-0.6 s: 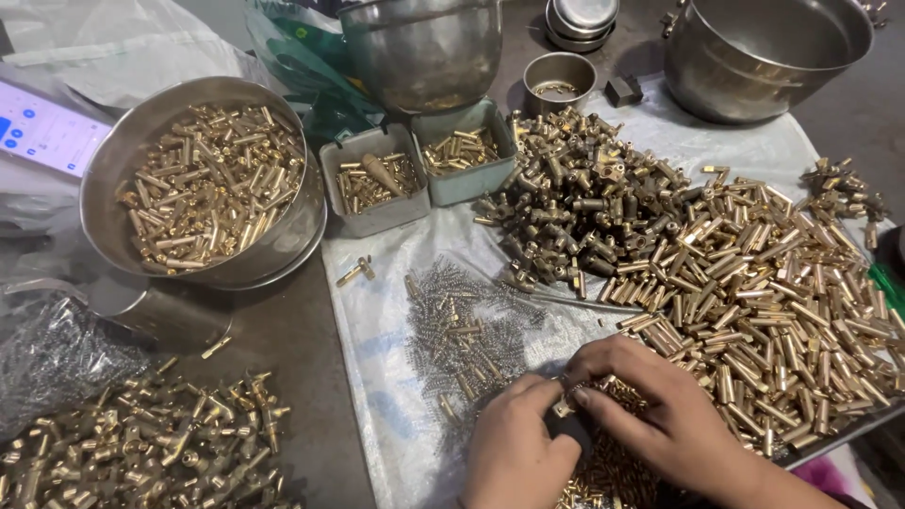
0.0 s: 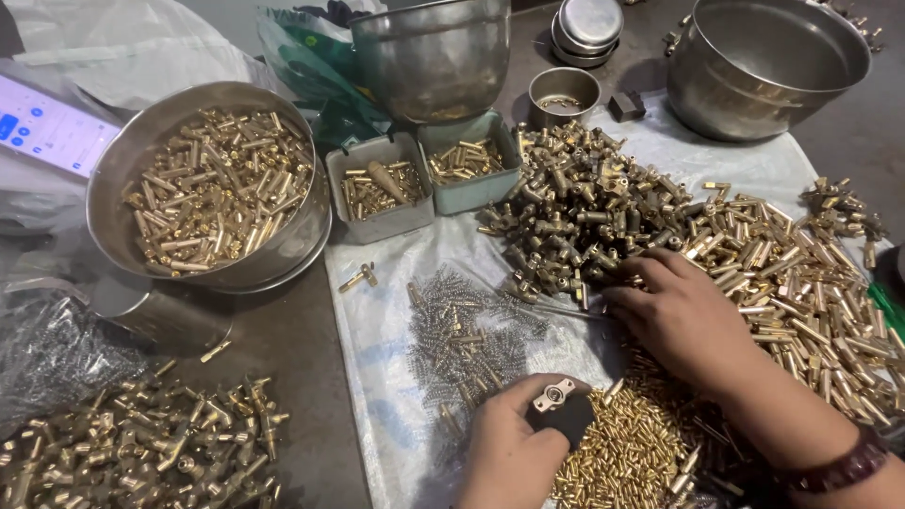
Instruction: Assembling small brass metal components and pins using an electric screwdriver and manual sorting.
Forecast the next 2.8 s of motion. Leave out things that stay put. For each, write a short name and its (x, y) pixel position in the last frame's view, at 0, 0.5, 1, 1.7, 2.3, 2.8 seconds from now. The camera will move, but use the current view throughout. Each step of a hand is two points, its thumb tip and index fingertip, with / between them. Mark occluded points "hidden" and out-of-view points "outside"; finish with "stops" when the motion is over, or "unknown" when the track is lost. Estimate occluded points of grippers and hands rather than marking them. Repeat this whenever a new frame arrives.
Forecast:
brass flanged valve body: (553, 396) (568, 401) (581, 418) (545, 408) (550, 405) (561, 426)
left hand: (565, 431)/(582, 387) (570, 440)/(580, 393) (597, 449)/(597, 427) (532, 376)/(566, 418) (527, 370)/(570, 402) (542, 377)/(584, 418)
right hand: (630, 317)/(606, 285) (610, 325)/(612, 293) (610, 391)/(599, 366) (594, 394)/(577, 369) (599, 406)/(579, 369) (570, 410)/(565, 411)

